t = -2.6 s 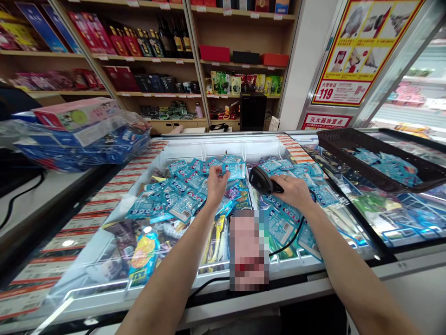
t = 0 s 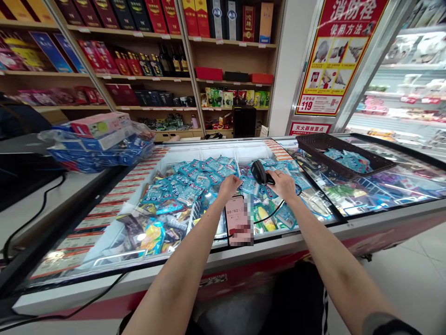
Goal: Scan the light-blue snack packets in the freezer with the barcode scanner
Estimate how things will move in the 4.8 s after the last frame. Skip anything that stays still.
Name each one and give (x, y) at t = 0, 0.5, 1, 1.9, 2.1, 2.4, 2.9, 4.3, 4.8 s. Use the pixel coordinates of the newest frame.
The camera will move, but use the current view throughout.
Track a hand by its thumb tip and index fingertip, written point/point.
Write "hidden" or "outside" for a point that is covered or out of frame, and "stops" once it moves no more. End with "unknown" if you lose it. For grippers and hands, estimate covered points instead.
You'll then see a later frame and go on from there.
black barcode scanner: (261, 173) (255, 168) (248, 171) (249, 173) (253, 170) (257, 167) (260, 162) hidden hidden
light-blue snack packet: (247, 186) (232, 168) (230, 167) (225, 167) (220, 172) hidden hidden hidden hidden
left hand: (243, 181)/(239, 183) (226, 170)/(222, 171) (224, 169)/(221, 169) (219, 169)/(216, 168) (212, 168)/(209, 164) (233, 178)/(235, 174) (239, 179)/(242, 174) (285, 205)/(284, 189) (273, 189)/(275, 177)
right hand: (269, 182)/(267, 172) (261, 177)/(260, 168) (256, 178)/(255, 170) (257, 180)/(254, 171) (260, 178)/(258, 169) (263, 175)/(263, 166) (264, 171)/(266, 162) unknown

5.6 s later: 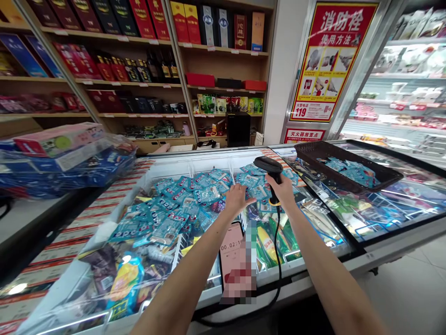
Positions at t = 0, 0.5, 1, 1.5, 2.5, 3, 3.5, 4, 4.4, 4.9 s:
black barcode scanner: (270, 169) (262, 177) (251, 193) (247, 197) (253, 188) (260, 182) (259, 183) (257, 183) (255, 186) (249, 194)
light-blue snack packet: (254, 194) (230, 189) (225, 192) (225, 192) (217, 188) hidden hidden hidden hidden hidden
light-blue snack packet: hidden hidden hidden hidden hidden hidden hidden (240, 186) (231, 181) (229, 185)
left hand: (256, 198)/(247, 189) (227, 191)/(224, 185) (221, 192)/(220, 186) (221, 192)/(219, 187) (214, 190)/(209, 181) (231, 199)/(235, 197) (233, 193)/(232, 188) (249, 190)/(239, 185) (226, 186)/(222, 178) (223, 188)/(219, 175)
right hand: (268, 176)/(268, 179) (267, 189)/(269, 179) (261, 200)/(257, 190) (259, 204)/(256, 195) (261, 196)/(260, 187) (266, 191)/(268, 184) (266, 193)/(267, 185) (263, 192)/(265, 184) (263, 195)/(262, 186) (259, 201)/(256, 190)

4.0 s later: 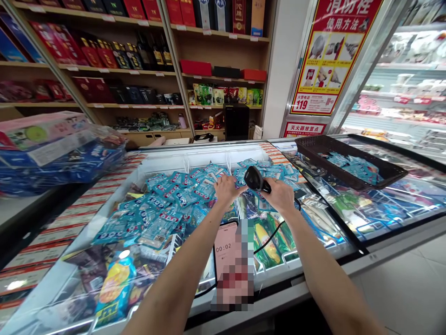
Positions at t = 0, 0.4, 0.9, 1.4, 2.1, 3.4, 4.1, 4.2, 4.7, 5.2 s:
black barcode scanner: (256, 180) (253, 183) (247, 191) (247, 190) (248, 190) (268, 179) (274, 174) stops
light-blue snack packet: (237, 182) (227, 177) (225, 182) (226, 182) (227, 183) (188, 196) stops
left hand: (246, 187)/(236, 182) (222, 183)/(217, 174) (218, 185)/(214, 171) (218, 186)/(217, 175) (220, 186)/(218, 175) (228, 188)/(230, 180) (262, 194)/(251, 189) (264, 196)/(252, 189) (259, 191)/(249, 191) (253, 196)/(249, 189)
right hand: (262, 189)/(264, 181) (261, 193)/(261, 183) (257, 199)/(254, 188) (257, 200)/(256, 189) (258, 199)/(256, 189) (276, 189)/(278, 181) (279, 184)/(283, 177) stops

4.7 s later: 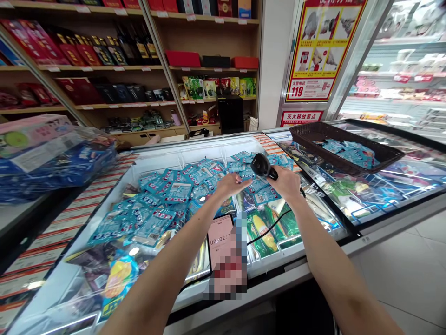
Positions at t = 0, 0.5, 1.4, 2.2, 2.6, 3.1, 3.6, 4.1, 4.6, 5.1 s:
black barcode scanner: (263, 167) (263, 166) (248, 180) (250, 178) (258, 171) (262, 169) (259, 169) (258, 170) (252, 179) (247, 181)
light-blue snack packet: (244, 181) (241, 181) (223, 175) (217, 175) (210, 175) hidden hidden hidden hidden hidden
light-blue snack packet: hidden hidden hidden hidden hidden hidden (235, 169) (230, 174) (228, 175) (226, 174)
left hand: (250, 184)/(241, 184) (245, 189)/(241, 182) (215, 177)/(214, 169) (210, 175)/(210, 167) (204, 178)/(204, 168) (218, 180)/(217, 183) (227, 173)/(232, 167) (230, 178)/(224, 167) (226, 181)/(221, 166) (224, 179)/(222, 167)
right hand: (269, 176)/(272, 169) (270, 176)/(272, 169) (259, 188)/(256, 178) (259, 186)/(258, 177) (266, 181)/(267, 172) (269, 178)/(270, 170) (266, 179)/(268, 171) (266, 181)/(267, 173) (261, 187)/(260, 177) (257, 189)/(254, 179)

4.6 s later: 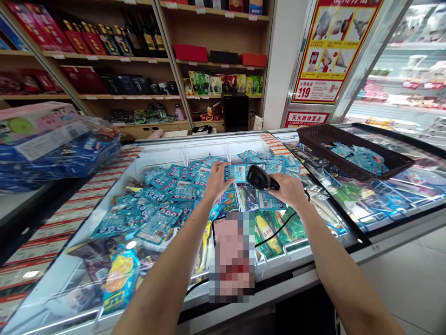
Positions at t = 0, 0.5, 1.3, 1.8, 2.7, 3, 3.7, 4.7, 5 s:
black barcode scanner: (261, 179) (256, 181) (256, 180) (256, 181) (266, 173) (271, 171) (268, 173) (268, 172) (264, 175)
light-blue snack packet: (236, 173) (234, 172) (235, 171) (235, 172) (220, 168) hidden hidden hidden hidden
light-blue snack packet: (270, 200) (270, 200) (270, 200) (270, 200) (270, 200) (270, 200) (270, 200) (251, 194) (239, 183)
left hand: (234, 180)/(230, 163) (232, 178)/(230, 165) (233, 177)/(231, 165) (233, 177)/(231, 164) (223, 175)/(219, 160) (227, 175)/(231, 170) (265, 194)/(264, 186) (254, 198)/(258, 183) (240, 183)/(233, 174)
right hand: (270, 188)/(269, 178) (266, 190)/(263, 179) (266, 189)/(265, 179) (266, 189)/(265, 180) (274, 182)/(276, 174) (278, 181)/(281, 174) (276, 182)/(278, 175) (276, 182)/(277, 174) (273, 185)/(273, 175)

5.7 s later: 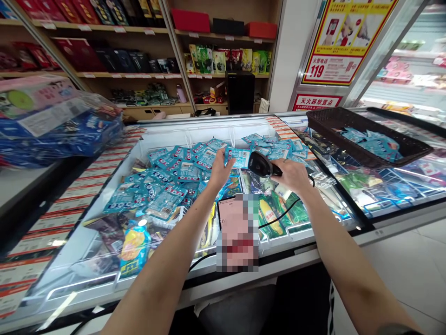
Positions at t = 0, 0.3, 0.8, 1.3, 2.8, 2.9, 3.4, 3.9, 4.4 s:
black barcode scanner: (262, 165) (262, 165) (262, 164) (270, 158) (271, 158) (269, 159) (267, 162) (267, 161) (271, 158)
light-blue snack packet: hidden hidden hidden hidden (247, 154) (245, 154) (244, 155) (244, 156) (222, 147)
left hand: (235, 160)/(231, 154) (235, 160)/(231, 154) (235, 160)/(231, 154) (235, 163)/(240, 157) (244, 159)/(239, 149) (239, 157)/(238, 148) (237, 157)/(237, 145) (238, 157)/(237, 145) (222, 153)/(215, 138)
right hand: (272, 175)/(271, 164) (273, 174)/(271, 164) (272, 174)/(271, 163) (278, 167)/(280, 159) (278, 167)/(280, 160) (277, 168)/(278, 161) (275, 171)/(276, 162) (276, 171)/(276, 162) (280, 168)/(281, 159)

